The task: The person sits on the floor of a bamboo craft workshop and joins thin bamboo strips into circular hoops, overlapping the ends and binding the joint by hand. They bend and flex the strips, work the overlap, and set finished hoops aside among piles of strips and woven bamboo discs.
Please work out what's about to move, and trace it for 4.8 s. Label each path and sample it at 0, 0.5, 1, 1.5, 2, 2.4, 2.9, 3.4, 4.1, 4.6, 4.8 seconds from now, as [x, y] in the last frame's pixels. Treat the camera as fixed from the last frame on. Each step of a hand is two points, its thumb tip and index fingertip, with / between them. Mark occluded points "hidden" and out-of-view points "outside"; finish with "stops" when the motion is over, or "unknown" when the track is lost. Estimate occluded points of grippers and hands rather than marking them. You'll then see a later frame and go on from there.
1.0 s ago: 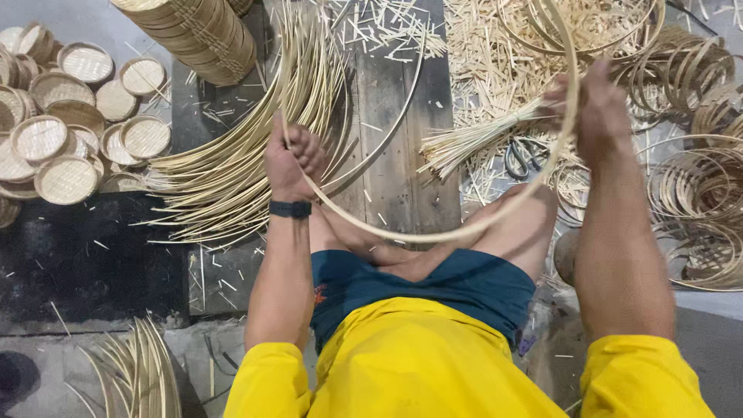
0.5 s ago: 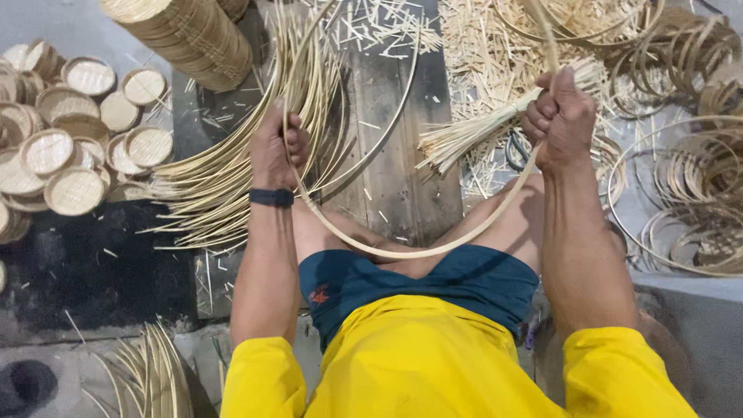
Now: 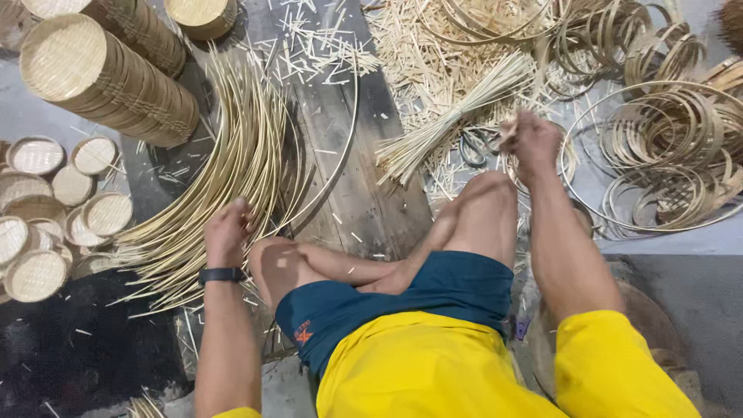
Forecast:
flat bamboo strip: hidden hidden hidden [297, 149] [481, 102] [457, 87] [397, 100] [418, 116] [428, 113] [444, 123] [445, 122]
flat bamboo strip: [348, 145] [348, 145] [348, 145] [348, 145] [342, 133] [333, 106] [342, 113] [179, 169] [352, 222] outside outside
left hand: [241, 193]/[250, 192] [245, 229]/[214, 214] [249, 225]/[245, 222] [301, 164]/[299, 151] [311, 184]/[311, 181] [340, 173]/[351, 168] [361, 185]/[370, 179] [238, 265]/[245, 228] [342, 239]/[348, 217] [362, 223]/[368, 200] [368, 222]/[374, 204]
right hand: [512, 109]/[504, 113] [472, 198]/[475, 195] [478, 191]/[485, 192] [349, 261]/[344, 258] [486, 220]/[474, 226] [448, 193]/[440, 205] [404, 191]/[396, 199] [405, 186]/[399, 183] [393, 161]/[393, 154] [396, 176]/[395, 171] [393, 180]/[393, 176]

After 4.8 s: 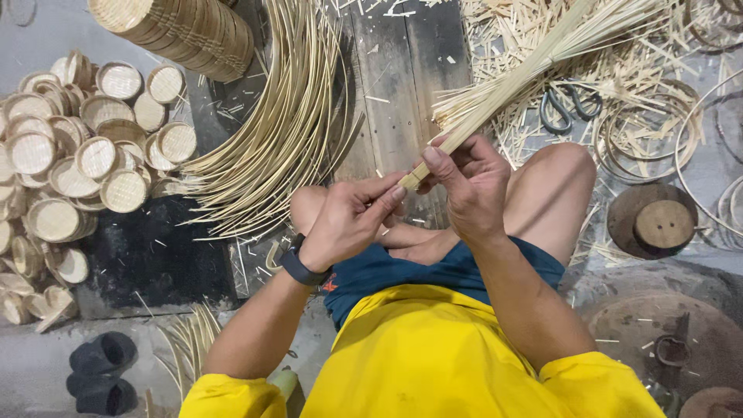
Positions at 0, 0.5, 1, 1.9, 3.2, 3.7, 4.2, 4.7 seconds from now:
flat bamboo strip: [511, 87] [513, 86] [510, 86] [396, 81] [471, 96] [457, 108] [446, 97] [519, 131]
flat bamboo strip: [282, 381] [291, 381] [297, 372] [279, 349] [248, 288] [250, 284] [261, 291] [273, 298]
thin bamboo binding strip: hidden hidden hidden hidden [376, 186] [356, 164] [415, 114] [337, 123]
left hand: [400, 195]/[411, 174] [401, 193]/[412, 190] [392, 186]/[399, 188] [312, 183]/[322, 187] [370, 204]/[379, 200] [380, 198]/[382, 186] [379, 180]/[384, 182] [404, 220]/[413, 216]
right hand: [433, 152]/[436, 147] [428, 159]/[432, 150] [418, 160]/[423, 154] [426, 143]/[425, 136] [387, 194]/[384, 189] [409, 181]/[410, 163] [428, 203]/[427, 210] [356, 141]/[358, 155]

